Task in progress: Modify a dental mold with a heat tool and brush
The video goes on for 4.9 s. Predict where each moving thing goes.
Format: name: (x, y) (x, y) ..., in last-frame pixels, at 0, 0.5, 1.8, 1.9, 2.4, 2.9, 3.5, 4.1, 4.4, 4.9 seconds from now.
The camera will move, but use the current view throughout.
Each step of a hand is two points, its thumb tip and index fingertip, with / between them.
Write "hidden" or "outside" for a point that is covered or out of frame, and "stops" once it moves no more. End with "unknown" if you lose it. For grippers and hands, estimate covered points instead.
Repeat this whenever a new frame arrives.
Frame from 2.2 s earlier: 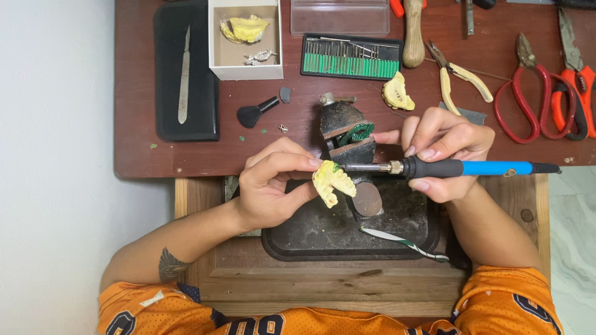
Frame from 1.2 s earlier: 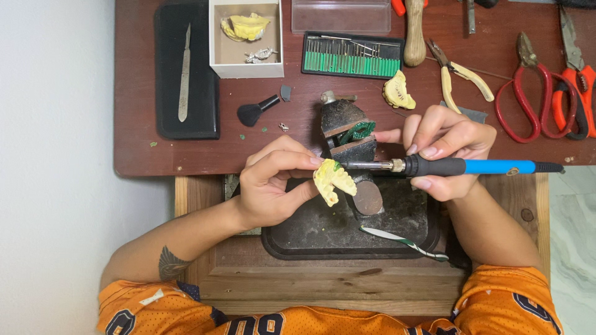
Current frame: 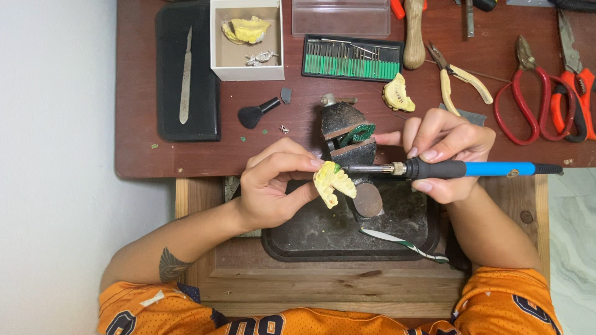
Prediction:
yellow dental mold with green wax tooth: (332, 181) (331, 181) (318, 174) (318, 174) (315, 172) (315, 171) (318, 181) stops
blue and black soldering iron: (449, 169) (454, 164) (486, 87) (486, 88) (483, 93) stops
left hand: (327, 188)/(316, 166) (325, 186)/(315, 166) (310, 176)/(321, 147) (309, 176)/(320, 146) (310, 175)/(317, 149) (307, 177)/(315, 153) (310, 178)/(321, 156) (312, 172)/(312, 152) (312, 174)/(319, 151) (309, 177)/(315, 157)
right hand: (418, 183)/(432, 162) (425, 177)/(438, 153) (469, 99)/(492, 73) (470, 100)/(490, 73) (471, 105)/(483, 80) (471, 109)/(484, 84) stops

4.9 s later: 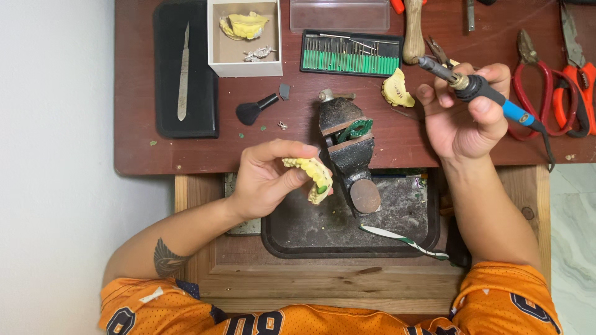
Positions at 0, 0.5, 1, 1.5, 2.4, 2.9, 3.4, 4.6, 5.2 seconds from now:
yellow dental mold with green wax tooth: (316, 175) (319, 179) (319, 178) (316, 177) (309, 173) (317, 163) (320, 160) (323, 168) (321, 166)
blue and black soldering iron: (481, 90) (482, 91) (483, 91) (482, 91) (481, 95) (472, 130) stops
left hand: (307, 173)/(313, 153) (308, 191)/(305, 186) (306, 195)/(305, 189) (308, 173)/(307, 152) (306, 165)/(304, 159) (314, 166)/(315, 135) (313, 159)/(320, 135) (317, 166)/(319, 142) (315, 164)/(313, 138)
right hand: (473, 104)/(482, 81) (473, 105)/(484, 82) (472, 105)/(483, 81) (473, 104)/(482, 81) (472, 109)/(481, 85) (453, 143)/(464, 116) stops

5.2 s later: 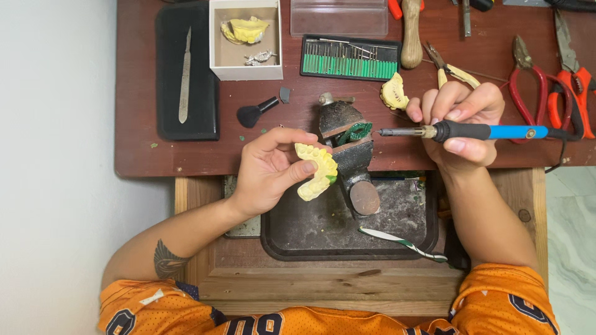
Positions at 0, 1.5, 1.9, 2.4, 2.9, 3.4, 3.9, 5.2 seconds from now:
blue and black soldering iron: (469, 131) (439, 167) stops
right hand: (449, 143)/(460, 119) (417, 184)/(425, 159) (415, 185)/(424, 160) (415, 183)/(425, 158) (412, 184)/(423, 160) (416, 184)/(424, 159) stops

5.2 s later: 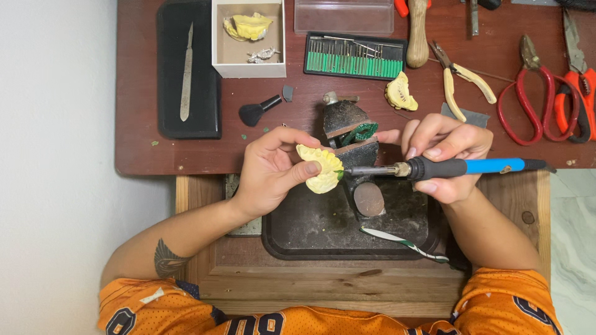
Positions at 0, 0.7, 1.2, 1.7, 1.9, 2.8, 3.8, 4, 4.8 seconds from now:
right hand: (421, 184)/(435, 159) (425, 177)/(430, 154) (427, 176)/(432, 153) (429, 175)/(434, 154) (426, 181)/(432, 156) (423, 181)/(430, 156) (424, 179)/(432, 154) (430, 179)/(435, 154) (417, 189)/(424, 165)

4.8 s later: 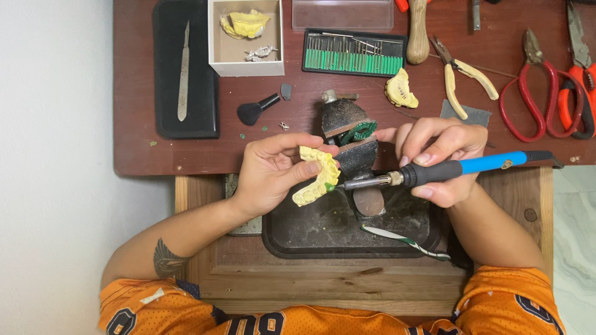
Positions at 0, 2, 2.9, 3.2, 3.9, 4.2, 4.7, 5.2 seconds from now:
yellow dental mold with green wax tooth: (324, 174) (302, 159) (307, 161) (314, 162) (316, 159) (318, 162) (363, 185) (385, 203)
left hand: (319, 167)/(323, 145) (302, 150)/(299, 125) (306, 153)/(301, 128) (311, 154)/(307, 129) (313, 152)/(310, 127) (314, 150)/(310, 129) (352, 173)/(346, 155) (356, 216)/(341, 201)

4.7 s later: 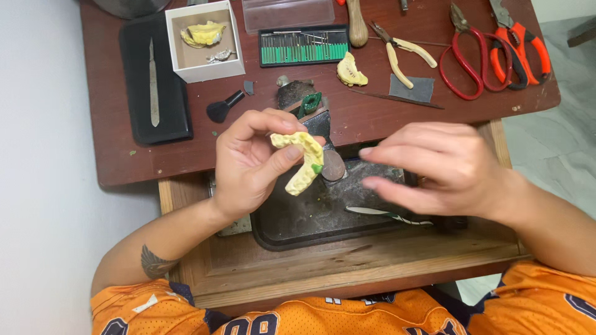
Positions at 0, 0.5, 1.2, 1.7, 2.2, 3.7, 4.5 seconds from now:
yellow dental mold with green wax tooth: (309, 160) (326, 169) (326, 173) (323, 187) (322, 208) (314, 190) (312, 188)
left hand: (298, 151)/(289, 135) (304, 186)/(285, 172) (315, 190)/(300, 177) (318, 215)/(302, 189) (314, 229)/(312, 204) (312, 218)/(300, 198) (313, 216)/(299, 197)
right hand: (366, 184)/(370, 155) (346, 173)/(349, 147) (346, 166)/(345, 144) (348, 194)/(330, 186) (337, 221)/(320, 213) (336, 203)/(333, 202) (333, 203)/(326, 200)

